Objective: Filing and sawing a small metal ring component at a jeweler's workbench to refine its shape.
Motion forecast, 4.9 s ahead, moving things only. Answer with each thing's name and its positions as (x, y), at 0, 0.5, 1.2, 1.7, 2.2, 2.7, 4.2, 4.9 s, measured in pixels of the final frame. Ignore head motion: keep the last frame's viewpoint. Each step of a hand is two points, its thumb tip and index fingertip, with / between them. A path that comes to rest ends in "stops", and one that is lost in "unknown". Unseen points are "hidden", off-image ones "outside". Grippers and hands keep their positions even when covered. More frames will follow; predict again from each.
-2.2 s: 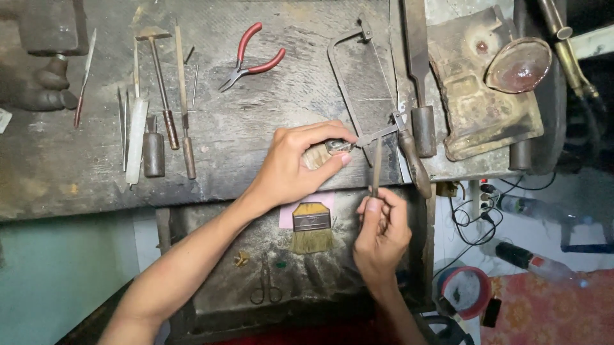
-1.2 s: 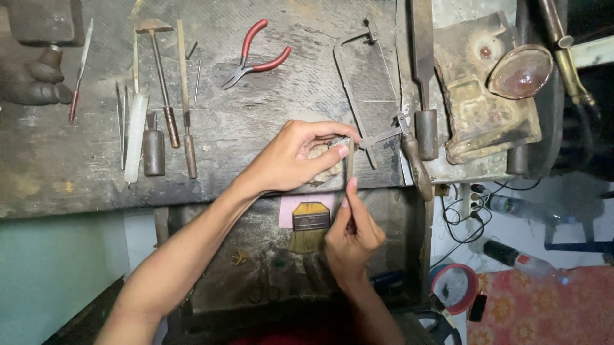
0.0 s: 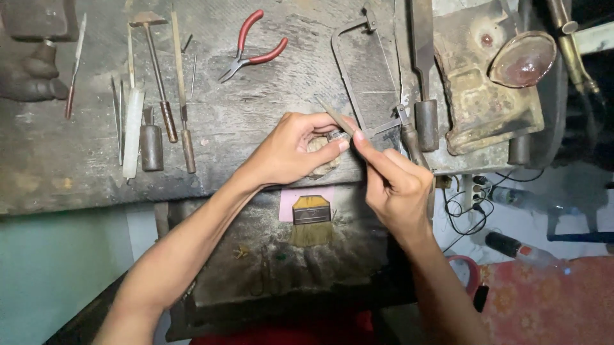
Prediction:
red-handled metal file: (351, 131) (355, 137) (341, 124) (343, 124) (374, 162) (365, 156) (357, 143) (362, 151)
left hand: (344, 147)/(359, 126) (344, 147)/(359, 125) (344, 150)/(359, 130) (342, 152)/(356, 131) (350, 149)/(362, 140) stops
right hand: (376, 153)/(356, 145) (379, 154)/(356, 147) (370, 147)/(346, 141) (368, 145)/(350, 133) (382, 175)/(375, 159) (379, 174)/(367, 162) (379, 164)/(360, 155) (382, 170)/(365, 160)

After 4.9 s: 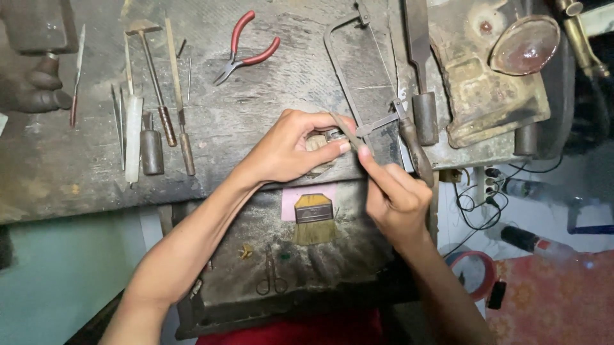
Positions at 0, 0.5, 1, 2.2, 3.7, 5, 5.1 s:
red-handled metal file: (358, 146) (368, 160) (370, 164) (354, 141) (350, 134) (363, 151) (365, 164)
right hand: (380, 164)/(361, 155) (384, 174)/(370, 163) (385, 175)/(368, 167) (373, 162)/(354, 153) (367, 157)/(352, 146) (378, 169)/(366, 157) (378, 179)/(366, 168)

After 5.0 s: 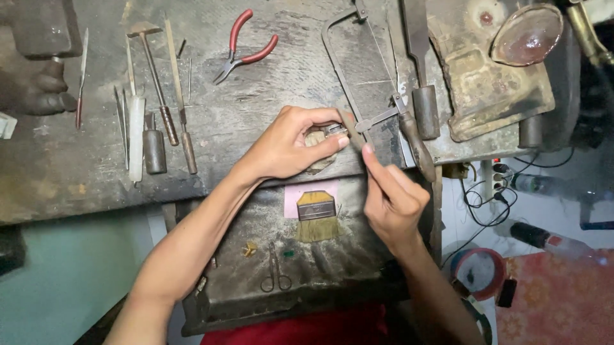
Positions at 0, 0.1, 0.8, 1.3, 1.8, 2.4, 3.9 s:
red-handled metal file: (362, 146) (364, 158) (343, 125) (345, 125) (345, 118) (378, 170) (355, 136)
right hand: (377, 163)/(365, 151) (377, 173)/(365, 162) (365, 149)/(346, 141) (365, 148)/(345, 140) (365, 145)/(352, 129) (379, 193)/(383, 177) (371, 150)/(357, 142)

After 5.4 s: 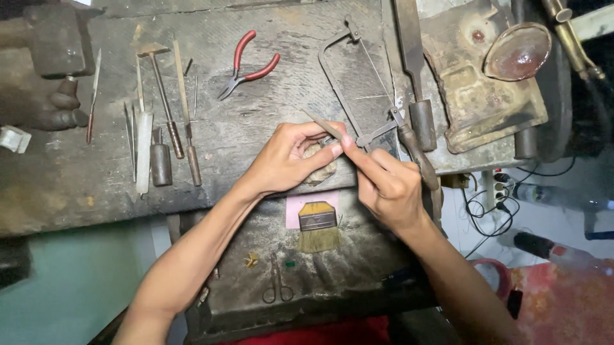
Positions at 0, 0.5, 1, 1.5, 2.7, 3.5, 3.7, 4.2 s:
red-handled metal file: (341, 137) (338, 126) (359, 151) (346, 166) (345, 147) (350, 162) (354, 162) (354, 143)
right hand: (367, 157)/(345, 150) (365, 147)/(343, 139) (379, 165)/(360, 160) (348, 184)/(342, 172) (350, 170)/(342, 157) (356, 182)/(348, 168) (365, 180)/(353, 168) (373, 160)/(353, 155)

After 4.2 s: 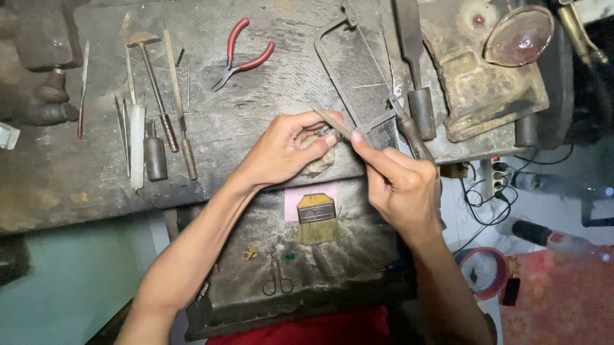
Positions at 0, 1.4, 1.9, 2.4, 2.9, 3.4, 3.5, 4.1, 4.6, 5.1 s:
red-handled metal file: (350, 135) (344, 156) (357, 160) (348, 170) (343, 154) (344, 169) (345, 163) (346, 174) (342, 151) (341, 143)
right hand: (371, 152)/(350, 147) (349, 176)/(342, 163) (359, 179)/(363, 157) (347, 186)/(349, 169) (348, 175)/(346, 161) (349, 185)/(346, 172) (349, 181)/(346, 167) (350, 188)/(346, 174) (350, 172)/(344, 157) (349, 166)/(343, 150)

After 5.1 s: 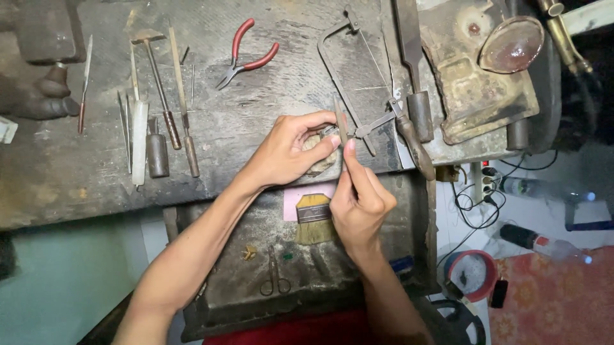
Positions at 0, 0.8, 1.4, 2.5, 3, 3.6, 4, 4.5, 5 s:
red-handled metal file: (344, 142) (344, 132) (349, 133) (337, 127) stops
silver ring: (330, 131) (329, 135) (329, 134) (303, 186) (294, 212) (292, 216) (290, 206) (276, 206) (282, 207)
yellow-handled brush: (315, 218) (315, 218) (315, 218) (310, 220) (327, 229) (336, 208) (329, 201) (312, 209) (322, 218)
left hand: (336, 141)/(350, 125) (337, 145)/(350, 122) (337, 146)/(350, 123) (315, 202)/(306, 175) (313, 224)/(304, 196) (310, 226)/(304, 198) (298, 220)/(296, 198) (289, 212)/(289, 195) (285, 214)/(299, 209)
right hand: (351, 164)/(346, 148) (365, 147)/(346, 141) (370, 148)/(350, 142) (314, 227)/(320, 195) (326, 234)/(336, 211) (346, 212)/(351, 197) (341, 208)/(340, 192) (337, 216)/(343, 195) (325, 225)/(337, 195)

